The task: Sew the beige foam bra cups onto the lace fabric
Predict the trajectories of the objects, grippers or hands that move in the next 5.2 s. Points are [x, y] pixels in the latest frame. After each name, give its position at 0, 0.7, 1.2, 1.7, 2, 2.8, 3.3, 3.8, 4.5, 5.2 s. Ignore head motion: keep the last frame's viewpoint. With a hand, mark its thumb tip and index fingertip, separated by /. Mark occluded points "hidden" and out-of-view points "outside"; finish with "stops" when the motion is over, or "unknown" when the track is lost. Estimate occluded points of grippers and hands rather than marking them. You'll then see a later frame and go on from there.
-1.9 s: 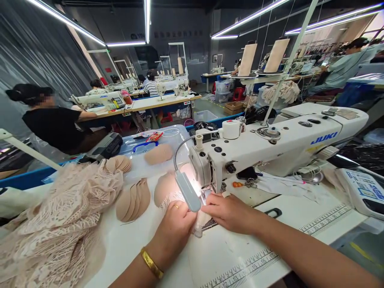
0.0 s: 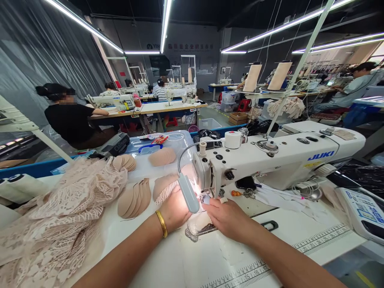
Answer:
beige lace piece with foam bra cup: [172, 194] [166, 261] outside [173, 268] [176, 266] [183, 259] [202, 262] [217, 242] [216, 238] [206, 231]
left hand: [196, 205]/[201, 205] outside/[203, 280] outside/[183, 270] [156, 243]/[166, 238] [159, 243]/[170, 237] [174, 237]/[182, 224] [197, 286]/outside [203, 251]/[206, 252] [203, 250]/[212, 250] [190, 227]/[198, 229]
right hand: [216, 213]/[211, 218] [185, 252]/[190, 228] [197, 238]/[184, 223] [189, 275]/[199, 224] [193, 269]/[200, 226] [199, 265]/[203, 223] [206, 225]/[205, 233] [217, 211]/[209, 218] [219, 208]/[209, 211] unknown

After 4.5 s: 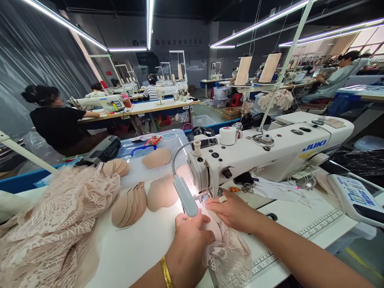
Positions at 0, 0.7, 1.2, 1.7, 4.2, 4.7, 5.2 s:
beige lace piece with foam bra cup: [217, 238] [207, 233] [206, 225] [205, 218] [193, 204] stops
left hand: [205, 253]/[214, 251] [190, 230]/[198, 232] [187, 228]/[200, 224] [195, 219]/[201, 221] unknown

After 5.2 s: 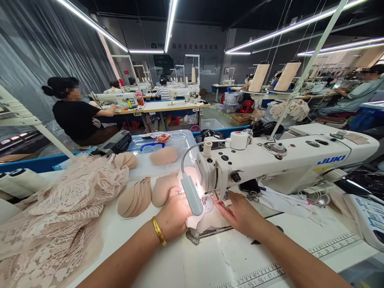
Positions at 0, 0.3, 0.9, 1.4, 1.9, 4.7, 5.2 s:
beige lace piece with foam bra cup: [197, 204] [199, 210] [199, 207] [191, 196] [181, 187] hidden hidden
beige lace piece with foam bra cup: hidden hidden hidden hidden hidden [49, 207] outside
left hand: [196, 214]/[202, 214] [195, 218]/[200, 217] [200, 230]/[203, 230] [201, 213]/[202, 213] [175, 174]/[175, 171] [71, 198]/[63, 200] outside
right hand: [220, 204]/[221, 211] [220, 206]/[218, 209] [223, 223]/[221, 232] [220, 212]/[214, 216] [218, 210]/[212, 212] unknown

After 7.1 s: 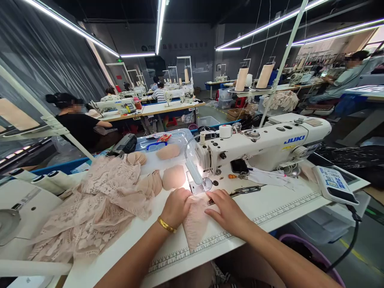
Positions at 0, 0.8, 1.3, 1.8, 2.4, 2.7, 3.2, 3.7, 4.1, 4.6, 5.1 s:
beige lace piece with foam bra cup: [196, 218] [201, 234] [201, 232] [201, 236] [179, 196] [186, 191] [184, 195] [185, 195] [184, 190] stops
left hand: [194, 199]/[195, 200] [176, 196]/[172, 198] [134, 178]/[136, 176] [187, 216]/[188, 210] [174, 212]/[174, 217] [188, 204]/[191, 209] [199, 199]/[200, 203] [202, 198]/[206, 198] [201, 193]/[206, 192] [200, 189]/[205, 187] [196, 184]/[200, 185]
right hand: [206, 209]/[203, 197] [198, 198]/[203, 207] [199, 194]/[202, 203] [197, 213]/[201, 214] [204, 199]/[197, 206] [208, 195]/[205, 202] [213, 197]/[208, 203] [216, 197]/[208, 202] [216, 192]/[208, 195] [216, 189]/[208, 191] [213, 188]/[208, 192]

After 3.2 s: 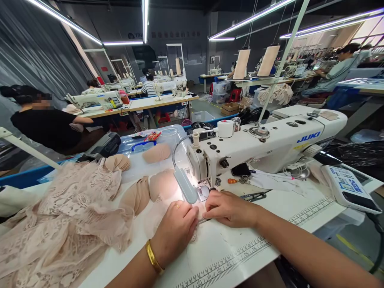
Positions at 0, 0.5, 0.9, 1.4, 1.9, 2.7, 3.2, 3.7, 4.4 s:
beige lace piece with foam bra cup: [175, 211] [176, 212] [174, 205] [176, 202] [174, 201] [163, 259] [181, 265] [182, 258] [189, 249]
left hand: [194, 216]/[195, 220] [197, 215]/[202, 214] [196, 208]/[203, 206] [194, 202]/[201, 199] [189, 195]/[195, 195] outside/[197, 277] [162, 245]/[169, 234] [172, 246]/[179, 229] [182, 239]/[189, 223]
right hand: [212, 212]/[205, 220] [215, 212]/[205, 219] [214, 204]/[205, 208] [214, 200]/[204, 203] [211, 200]/[205, 204] [190, 260]/[187, 230] [197, 263]/[202, 217] [205, 252]/[207, 215] [206, 252]/[208, 211]

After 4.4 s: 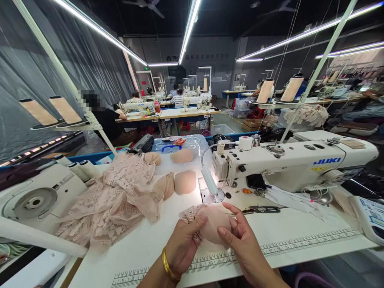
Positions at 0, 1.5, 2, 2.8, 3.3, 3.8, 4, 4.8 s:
beige lace piece with foam bra cup: [209, 222] [225, 220] [225, 219] [223, 218] [221, 215] [220, 210] [220, 210] [220, 201]
left hand: [206, 212]/[210, 206] [206, 222]/[216, 227] [202, 220]/[212, 223] [198, 213]/[211, 214] [200, 209]/[206, 212] [212, 197]/[211, 207] [213, 197]/[212, 207] [215, 201]/[222, 202]
right hand: [222, 224]/[224, 204] [229, 200]/[219, 203] unknown

